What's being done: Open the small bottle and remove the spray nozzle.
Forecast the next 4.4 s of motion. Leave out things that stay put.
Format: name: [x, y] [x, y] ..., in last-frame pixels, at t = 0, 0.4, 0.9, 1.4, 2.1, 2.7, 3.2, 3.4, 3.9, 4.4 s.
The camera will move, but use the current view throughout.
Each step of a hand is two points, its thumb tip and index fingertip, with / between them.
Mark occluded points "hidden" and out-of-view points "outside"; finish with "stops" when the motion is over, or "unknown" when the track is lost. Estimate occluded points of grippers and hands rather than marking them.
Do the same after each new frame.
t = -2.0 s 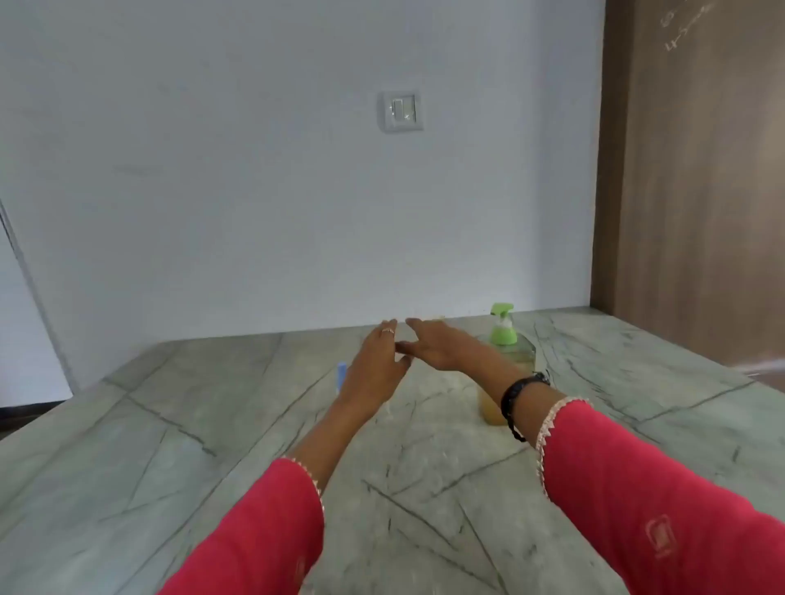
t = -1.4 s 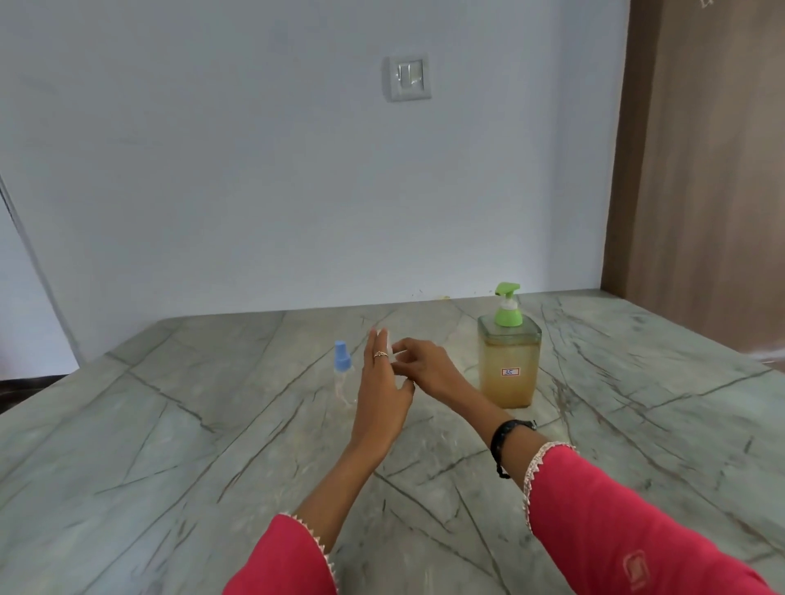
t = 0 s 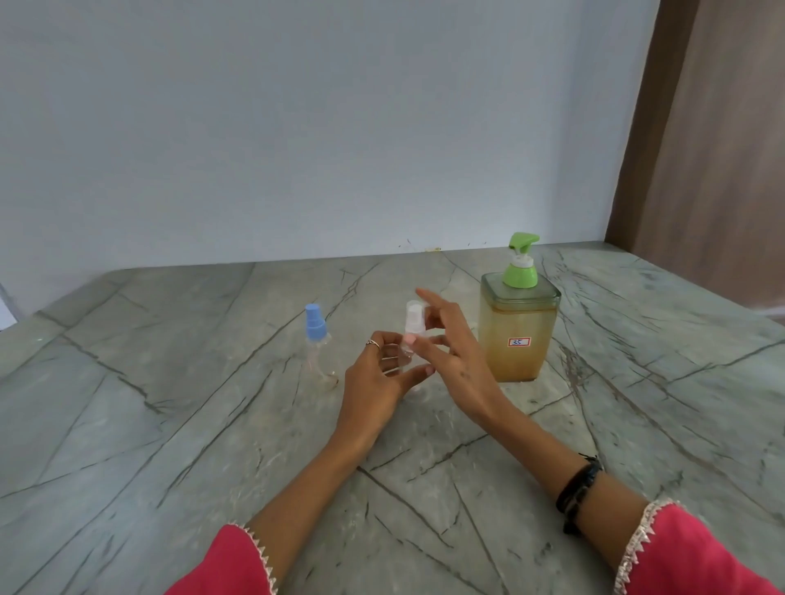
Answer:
white spray nozzle with dip tube: [415, 320] [414, 322] [416, 321] [417, 319] [419, 317] [471, 283] [494, 279] [467, 297] [437, 336] [428, 341]
right hand: [403, 334]/[410, 296] [418, 326]/[438, 280] [417, 327]/[435, 281] [413, 327]/[433, 281] [412, 332]/[430, 288] [463, 296]/[478, 254] [481, 291]/[506, 256] [452, 303]/[476, 284] [433, 344]/[448, 341] [427, 350]/[439, 337]

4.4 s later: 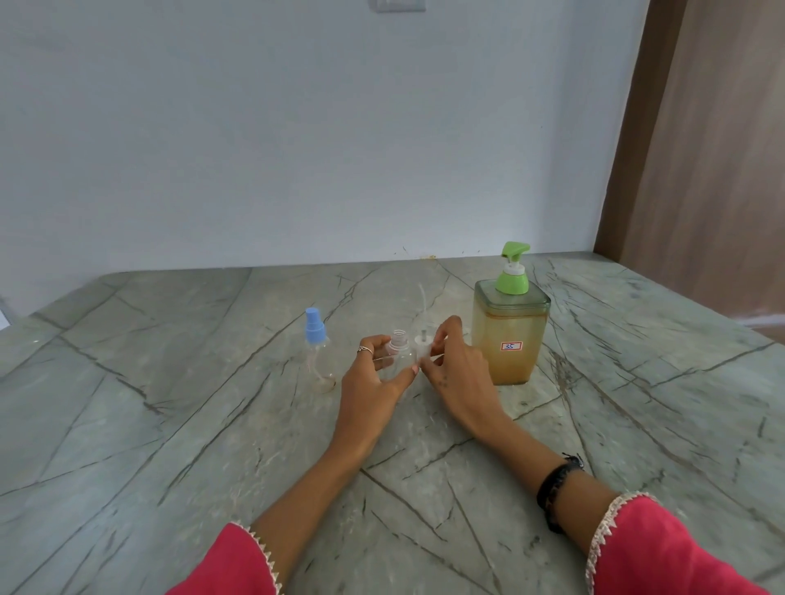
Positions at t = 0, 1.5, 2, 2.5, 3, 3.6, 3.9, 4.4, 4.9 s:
white spray nozzle with dip tube: [423, 345] hidden hidden hidden hidden hidden hidden hidden [403, 323]
blue spray nozzle with dip tube: [315, 325] [313, 326] [343, 324] [371, 307] [379, 307] [375, 319] [374, 324] [385, 320] [427, 279]
small clear bottle (blue-nozzle one): [321, 366] [322, 352] [345, 353] [350, 338] [356, 339] [352, 340] [349, 341] [358, 338] [343, 335]
left hand: [419, 360]/[395, 335] [338, 345]/[307, 306] [365, 343]/[326, 319] [377, 340]/[334, 301] [384, 340]/[339, 295] [380, 340]/[347, 300] [382, 332]/[364, 304] [386, 333]/[365, 290] [360, 340]/[317, 297]
right hand: [422, 354]/[434, 341] [397, 303]/[383, 301] [361, 312]/[371, 291] [352, 316]/[369, 309] [343, 314]/[365, 295] [362, 322]/[362, 266] [369, 334]/[347, 275] [380, 321]/[375, 310] [421, 282]/[418, 271]

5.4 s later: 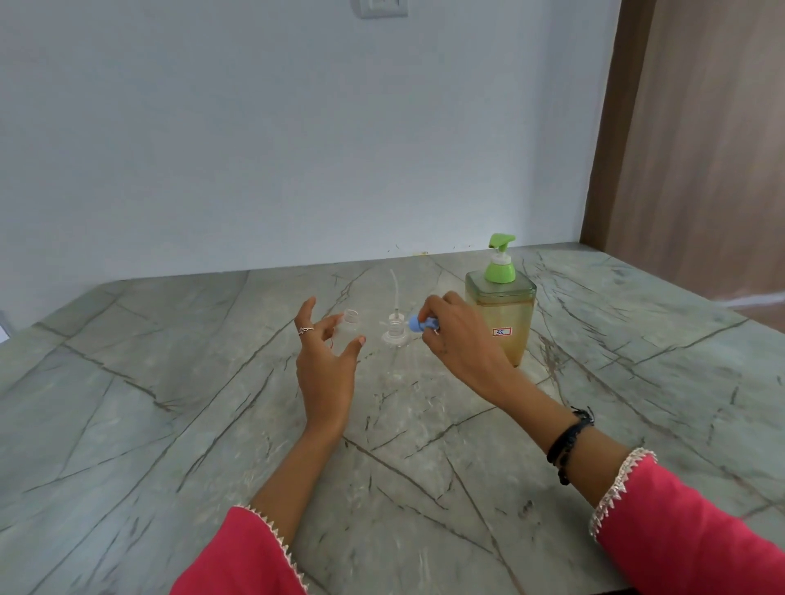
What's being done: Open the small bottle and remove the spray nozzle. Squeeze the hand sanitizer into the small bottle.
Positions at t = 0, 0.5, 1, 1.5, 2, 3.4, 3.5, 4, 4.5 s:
blue spray nozzle with dip tube: [422, 323] [415, 345] [407, 347] [424, 358] [424, 358] [424, 358] [424, 358] hidden hidden
small clear bottle (blue-nozzle one): [345, 332] [354, 338] [352, 335] [399, 331] [440, 350] [437, 347] [440, 347] [472, 319] [480, 290]
sanitizer dispenser with green pump: [502, 314] [502, 314] [502, 314] [502, 314] [502, 314] [534, 356] stops
left hand: [362, 337]/[314, 299] [373, 342]/[329, 302] [369, 338]/[328, 300] [419, 334]/[387, 290] [465, 367]/[432, 312] [461, 359]/[416, 301] [464, 361]/[419, 300] [494, 332]/[458, 269] [497, 303]/[480, 238]
right hand: [426, 323]/[424, 317] [423, 341]/[421, 338] [414, 344]/[418, 333] [434, 322]/[432, 322] [495, 309]/[530, 261] [517, 338]/[548, 287] [519, 339]/[562, 282] [533, 297]/[545, 259] [537, 295]/[543, 258]

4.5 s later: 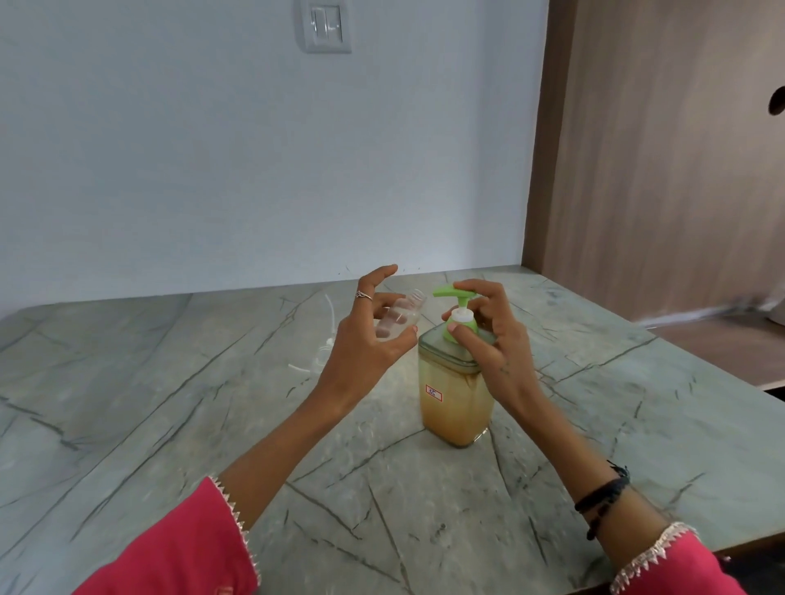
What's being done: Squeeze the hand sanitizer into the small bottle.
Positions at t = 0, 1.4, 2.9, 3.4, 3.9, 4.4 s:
left hand: [417, 328]/[399, 267] [429, 320]/[426, 285] [429, 319]/[426, 288] [429, 319]/[429, 287] [427, 327]/[430, 295] [429, 322]/[429, 289]
right hand: [452, 321]/[455, 285] [454, 286]/[455, 292] [475, 297]/[463, 269] [482, 295]/[455, 281] [474, 297]/[451, 300] [475, 300]/[455, 292]

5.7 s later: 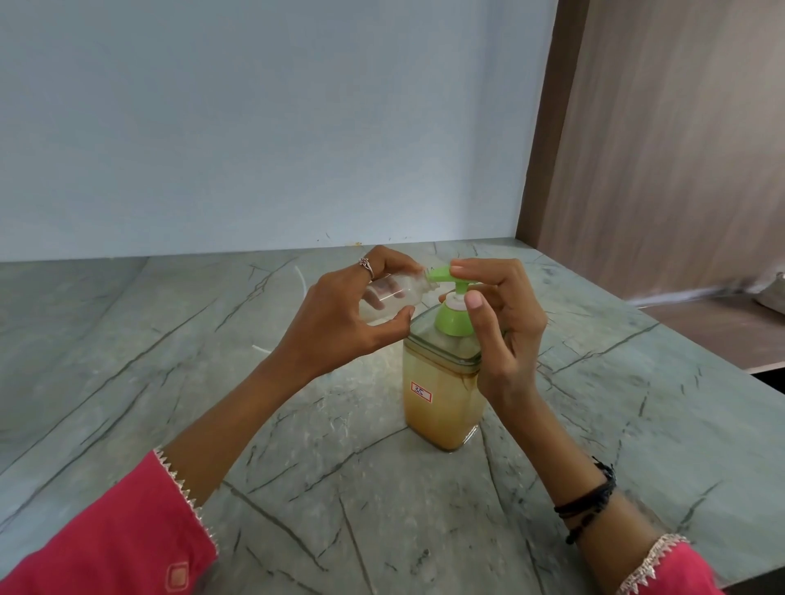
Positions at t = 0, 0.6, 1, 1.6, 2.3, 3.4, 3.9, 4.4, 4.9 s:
right hand: [472, 281]/[456, 260] [473, 275]/[445, 269] [461, 275]/[448, 291] [458, 280]/[447, 261] [472, 279]/[451, 274] [480, 279]/[452, 273] [475, 282]/[452, 257] [464, 278]/[448, 266] [466, 287]/[447, 268]

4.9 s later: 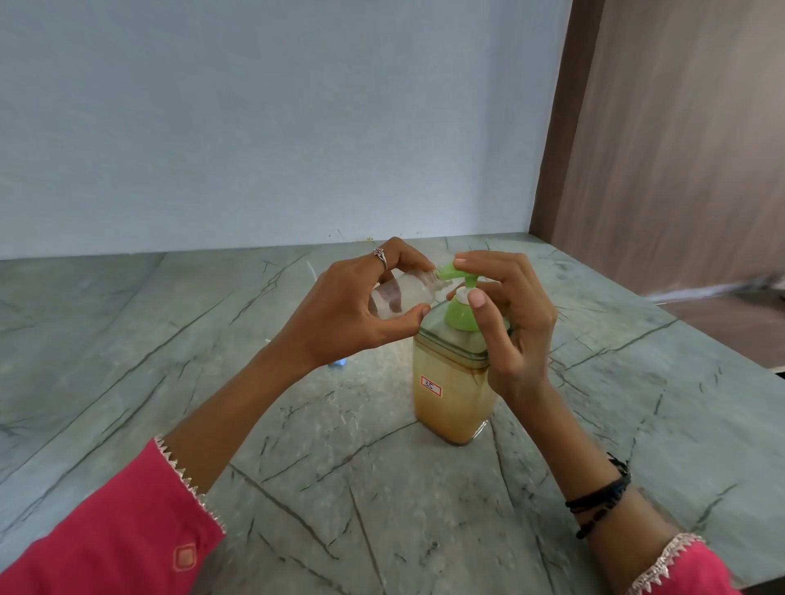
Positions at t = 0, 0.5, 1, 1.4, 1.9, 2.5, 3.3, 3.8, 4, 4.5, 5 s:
right hand: [475, 279]/[456, 261] [482, 274]/[459, 262] [485, 278]/[460, 262] [480, 278]/[456, 258] [484, 272]/[457, 272] [486, 278]/[462, 255] [491, 277]/[461, 257] [482, 262]/[455, 270] [490, 263]/[459, 266] [493, 269]/[464, 259] [483, 277]/[463, 250]

